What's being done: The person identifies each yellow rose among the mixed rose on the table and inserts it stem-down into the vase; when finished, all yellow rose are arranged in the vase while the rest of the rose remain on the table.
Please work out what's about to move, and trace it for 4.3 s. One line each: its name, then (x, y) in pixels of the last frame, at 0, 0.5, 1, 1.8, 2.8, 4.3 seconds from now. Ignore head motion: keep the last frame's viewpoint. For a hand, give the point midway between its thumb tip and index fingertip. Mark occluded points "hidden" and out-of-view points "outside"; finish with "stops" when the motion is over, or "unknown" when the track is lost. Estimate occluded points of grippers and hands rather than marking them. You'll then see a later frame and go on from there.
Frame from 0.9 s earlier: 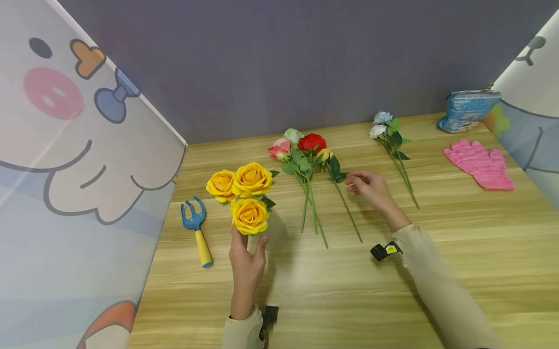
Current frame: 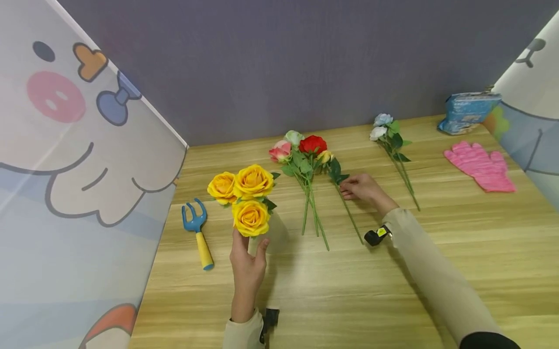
yellow rose with long leafy stem: (339, 187) (339, 187) (341, 186) (350, 169) (374, 155) (383, 145)
right hand: (343, 186) (341, 189) (343, 186) (351, 174) (366, 164) (358, 153)

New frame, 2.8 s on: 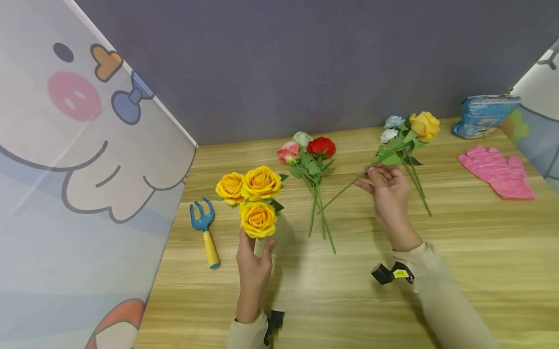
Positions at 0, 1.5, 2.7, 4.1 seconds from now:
yellow rose with long leafy stem: (384, 158) (394, 149) (358, 149) (308, 172)
right hand: (376, 167) (368, 156) (317, 170) (285, 191)

